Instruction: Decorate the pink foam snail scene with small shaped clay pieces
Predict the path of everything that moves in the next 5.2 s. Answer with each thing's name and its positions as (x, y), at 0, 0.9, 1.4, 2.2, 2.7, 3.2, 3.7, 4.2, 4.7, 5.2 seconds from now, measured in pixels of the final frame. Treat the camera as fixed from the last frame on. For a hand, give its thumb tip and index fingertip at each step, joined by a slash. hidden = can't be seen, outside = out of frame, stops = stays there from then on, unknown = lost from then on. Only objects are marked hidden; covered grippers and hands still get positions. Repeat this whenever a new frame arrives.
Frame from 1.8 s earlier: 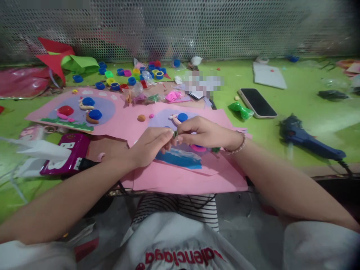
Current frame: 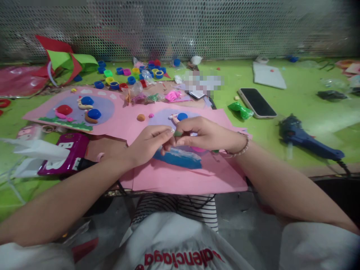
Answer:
small dark green clay piece: (178, 133) (176, 136) hidden hidden hidden hidden hidden hidden (178, 125) hidden
left hand: (175, 132)/(173, 147) (176, 129)/(175, 149) (176, 132)/(173, 145) (176, 134)/(172, 148) (175, 132)/(172, 148) (175, 133)/(173, 147) (175, 129)/(172, 145) (179, 141)/(174, 150) (175, 129)/(173, 137) (175, 130)/(174, 142)
right hand: (176, 143)/(179, 145) (179, 138)/(180, 146) (177, 137)/(179, 144) (175, 141)/(177, 146) (175, 140)/(177, 143) (176, 137)/(179, 141) (174, 137)/(183, 140) (174, 134)/(182, 141) (181, 115)/(190, 127) (172, 128)/(181, 135)

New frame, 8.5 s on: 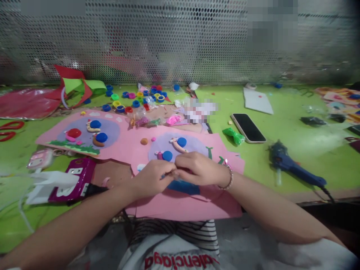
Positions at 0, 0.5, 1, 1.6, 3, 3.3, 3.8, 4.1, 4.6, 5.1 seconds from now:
left hand: (174, 172)/(168, 181) (176, 168)/(175, 173) (180, 170)/(183, 162) (183, 177)/(183, 173) (177, 161)/(177, 165) (178, 162)/(176, 167) (177, 164)/(176, 164) (176, 157)/(175, 164) (176, 159)/(175, 164) (176, 156)/(172, 170)
right hand: (175, 172)/(183, 175) (181, 159)/(187, 164) (175, 158)/(181, 162) (176, 162)/(188, 169) (178, 167)/(170, 159) (178, 170)/(170, 158) (179, 165)/(173, 162) (179, 162)/(173, 161) (176, 161)/(176, 161) (179, 160)/(178, 164)

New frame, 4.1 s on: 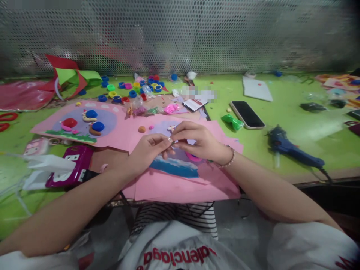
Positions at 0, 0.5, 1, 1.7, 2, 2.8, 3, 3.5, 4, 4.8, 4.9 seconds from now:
small dark green clay piece: (173, 143) (173, 142) (172, 142) hidden hidden hidden (193, 116) stops
left hand: (173, 139)/(173, 148) (173, 142)/(173, 149) (173, 139)/(170, 154) (179, 159)/(169, 170) (179, 160)/(172, 169) (159, 135)/(162, 148) (167, 145)/(166, 156) (169, 147)/(167, 158) (171, 151)/(162, 164) (170, 157)/(165, 166) (170, 156)/(165, 166)
right hand: (176, 144)/(170, 144) (173, 145)/(173, 146) (176, 143)/(175, 147) (173, 159)/(181, 159) (175, 160)/(186, 162) (199, 115)/(204, 123) (199, 118)/(194, 124) (189, 121)/(200, 126) (194, 117)/(199, 127) (193, 120)/(188, 118) (194, 117)/(188, 116)

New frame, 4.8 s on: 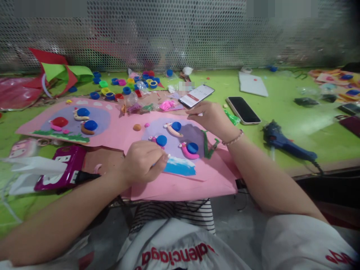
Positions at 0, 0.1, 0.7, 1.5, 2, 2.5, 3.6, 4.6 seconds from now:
small dark green clay piece: (188, 113) (188, 113) (190, 115) (189, 112) (204, 98) (196, 99) (199, 102) (198, 104)
left hand: (166, 155)/(162, 164) (166, 154)/(161, 164) (166, 155)/(160, 165) (167, 155)/(161, 165) (165, 152)/(160, 164) (163, 146)/(161, 161) (160, 134)/(162, 153) (154, 132)/(163, 153)
right hand: (189, 117)/(184, 115) (190, 114)/(184, 112) (188, 121)/(191, 119) (190, 115)/(187, 117) (202, 95)/(205, 98) (202, 104)/(202, 92) (199, 98)/(202, 102) (197, 105)/(204, 102)

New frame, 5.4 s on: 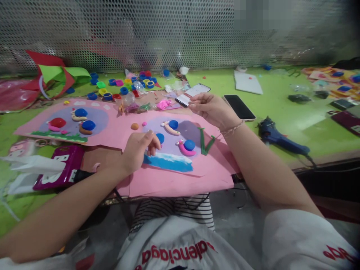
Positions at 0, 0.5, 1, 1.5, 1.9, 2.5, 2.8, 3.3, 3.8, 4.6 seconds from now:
small dark green clay piece: (190, 104) (189, 110) (188, 114) (181, 119) (180, 122) (181, 118) (182, 119) (184, 116) stops
left hand: (153, 129)/(160, 150) (157, 130)/(161, 151) (161, 133)/(162, 152) (165, 140)/(164, 156) (167, 141)/(165, 158) (166, 141)/(165, 157) (166, 141)/(165, 157) (166, 143)/(165, 158) (168, 147)/(165, 161) (145, 121)/(153, 124)
right hand: (189, 107)/(193, 100) (187, 110)/(188, 109) (184, 115)/(189, 118) (181, 118)/(180, 123) (182, 125)/(177, 125) (182, 121)/(179, 120) (183, 123)/(181, 121) (180, 118)/(186, 121) (185, 121)/(186, 117) (185, 117)/(183, 116)

